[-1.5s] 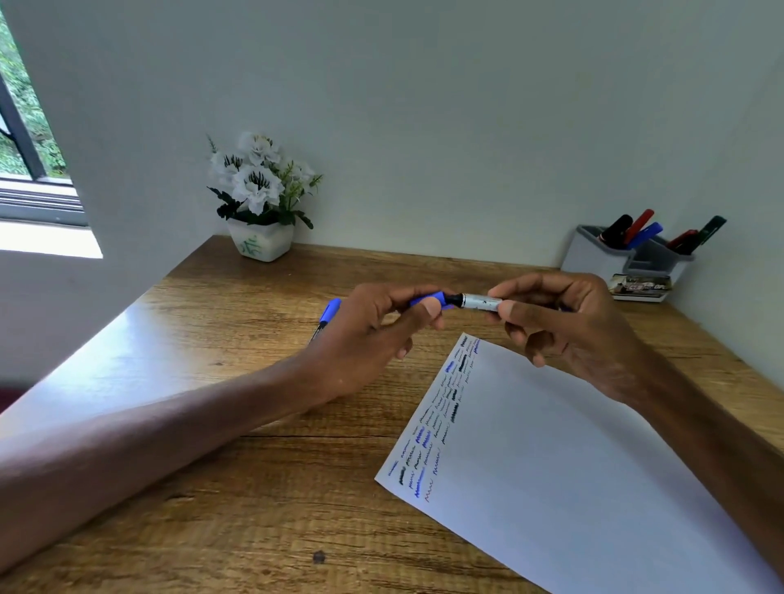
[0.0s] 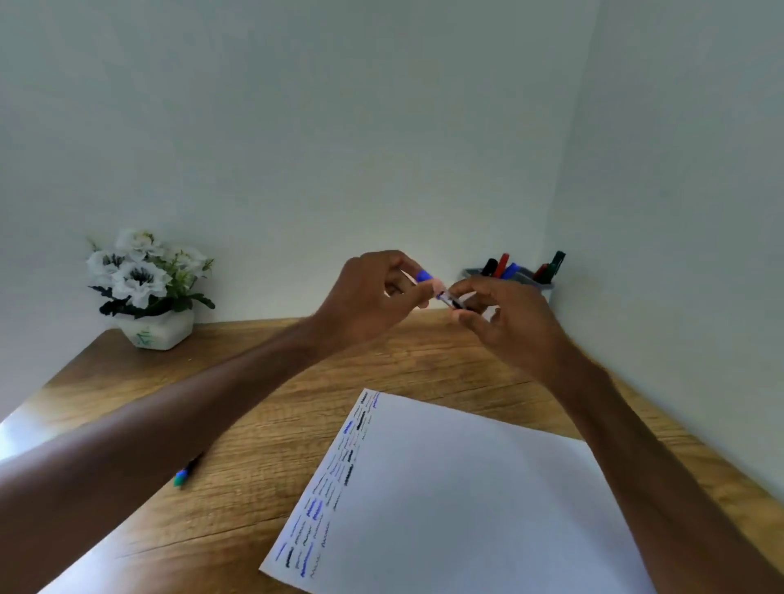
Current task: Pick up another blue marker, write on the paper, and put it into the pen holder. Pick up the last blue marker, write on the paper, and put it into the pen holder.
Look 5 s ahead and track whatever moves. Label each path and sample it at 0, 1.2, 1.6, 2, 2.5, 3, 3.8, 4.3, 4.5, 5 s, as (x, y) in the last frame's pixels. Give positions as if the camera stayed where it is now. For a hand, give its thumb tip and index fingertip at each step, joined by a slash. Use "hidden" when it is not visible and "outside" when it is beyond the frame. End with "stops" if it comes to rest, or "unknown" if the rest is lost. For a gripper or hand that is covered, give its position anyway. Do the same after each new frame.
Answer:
blue-capped marker with white label: (448, 298) (544, 248) (537, 271) stops
black marker with blue cap and teal end: (194, 463) (194, 463) (194, 463) (194, 463) (194, 463) (194, 463) (315, 379) (337, 394) (338, 392) (364, 346)
left hand: (439, 283)/(425, 284) (455, 360)/(447, 338) (454, 361)/(447, 337) (454, 362)/(446, 339) (394, 352)/(385, 359) (239, 333)/(244, 348) (307, 373)/(317, 361) (325, 401)/(328, 379) (316, 401)/(318, 378) (337, 421)/(344, 409)
right hand: (453, 312)/(446, 292) (548, 229)/(554, 214) (543, 250)/(536, 257) (527, 237)/(522, 236) (403, 312)/(392, 313) (256, 424)/(199, 413) (348, 378)/(342, 364) (326, 386)/(348, 405) (321, 385)/(344, 394) (384, 342)/(365, 327)

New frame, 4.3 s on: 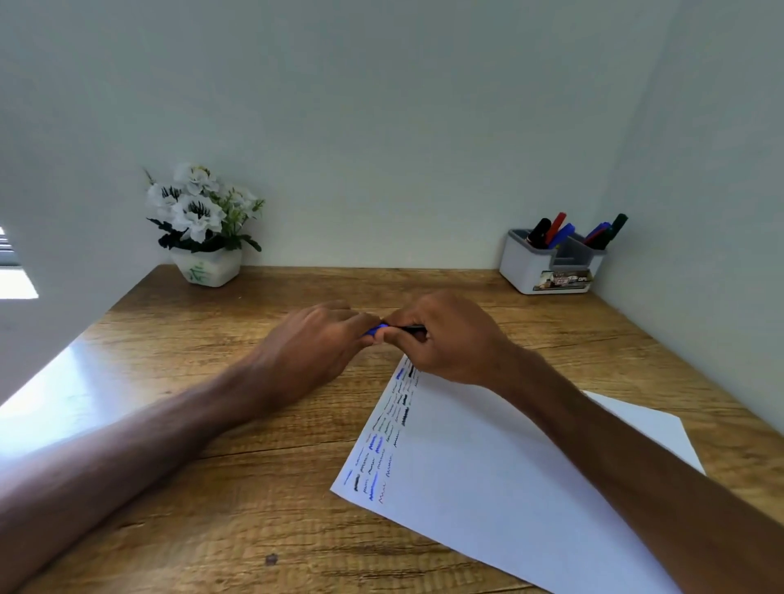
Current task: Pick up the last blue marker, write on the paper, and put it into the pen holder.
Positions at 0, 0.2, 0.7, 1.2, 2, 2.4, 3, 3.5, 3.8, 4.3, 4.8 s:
black marker with blue cap and teal end: (404, 329) (406, 327) (435, 284) (459, 282) (478, 409) (481, 413) (477, 407) (478, 404) (478, 400) (475, 397) (510, 343)
left hand: (379, 342)/(379, 323) (369, 341)/(370, 321) (389, 362)/(396, 352) (403, 400)/(416, 350) (394, 383)/(407, 341) (396, 382)/(406, 343) (396, 380)/(406, 341) (395, 380)/(406, 339) (395, 380)/(406, 340) (395, 382)/(406, 343) (356, 332)/(387, 344)
right hand: (379, 328)/(399, 349) (376, 325)/(394, 339) (436, 291)/(418, 275) (421, 272)/(404, 297) (408, 449)/(410, 460) (407, 458)/(407, 466) (406, 447)/(407, 456) (409, 440)/(409, 450) (410, 435)/(409, 445) (411, 431)/(412, 440) (448, 343)/(447, 342)

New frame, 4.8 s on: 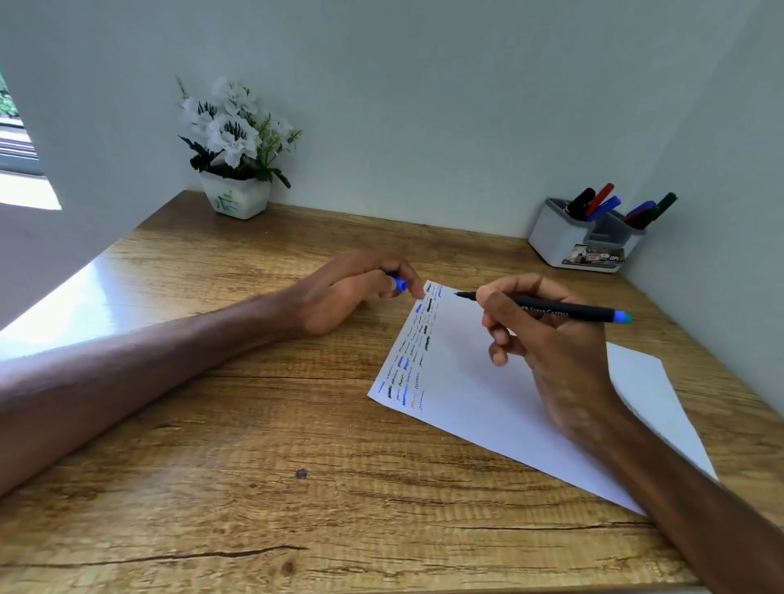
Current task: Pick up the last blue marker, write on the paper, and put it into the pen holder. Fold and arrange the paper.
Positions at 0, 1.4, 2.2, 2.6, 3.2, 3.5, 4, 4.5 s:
black marker with blue cap and teal end: (546, 306) (516, 321) (526, 301) (641, 218) (675, 156) (644, 186) (636, 208) (636, 208)
white sheet of paper with writing: (539, 392) (539, 392) (539, 392) (539, 392) (539, 392) (539, 392) (539, 392) (566, 396)
left hand: (390, 277)/(418, 294) (458, 304)/(488, 288) (516, 254)/(510, 253) (536, 268)/(514, 259) (543, 285)/(516, 267) (543, 286)/(519, 268) (541, 285)/(515, 269) (507, 288)/(504, 265)
right hand: (487, 296)/(486, 296) (475, 319)/(485, 320) (513, 285)/(520, 268) (638, 201)/(678, 157) (694, 127)/(709, 110) (664, 161)/(668, 158) (659, 169)/(652, 162) (517, 399)/(497, 327)

